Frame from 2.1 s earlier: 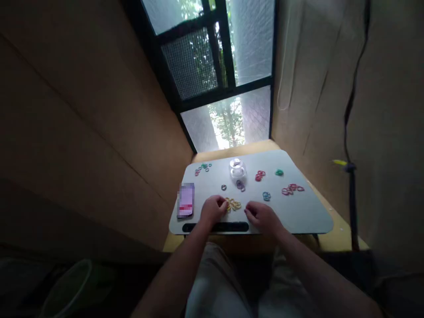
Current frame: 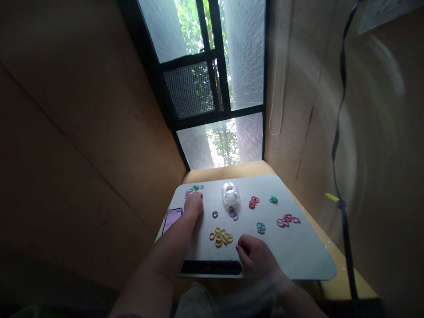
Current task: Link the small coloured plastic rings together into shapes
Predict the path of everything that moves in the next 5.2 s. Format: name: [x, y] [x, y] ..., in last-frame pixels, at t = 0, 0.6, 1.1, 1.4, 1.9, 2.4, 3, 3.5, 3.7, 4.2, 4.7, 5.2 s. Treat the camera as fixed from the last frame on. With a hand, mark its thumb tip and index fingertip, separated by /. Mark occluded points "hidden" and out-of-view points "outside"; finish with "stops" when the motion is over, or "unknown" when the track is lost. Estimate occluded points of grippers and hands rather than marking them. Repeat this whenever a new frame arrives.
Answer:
small purple plastic ring: hidden [231, 236] [235, 245] [235, 244] [236, 249] [236, 250] [236, 248] [237, 250] stops
left hand: [202, 199]/[204, 199] [231, 237]/[233, 233] [234, 245]/[236, 243] [235, 248]/[237, 242] [234, 248]/[235, 245] [233, 246]/[235, 244] [235, 249]/[235, 244] [234, 248]/[234, 247] stops
right hand: [240, 248]/[242, 253] [240, 245]/[236, 233] [239, 242]/[238, 245] [240, 243]/[241, 247] stops

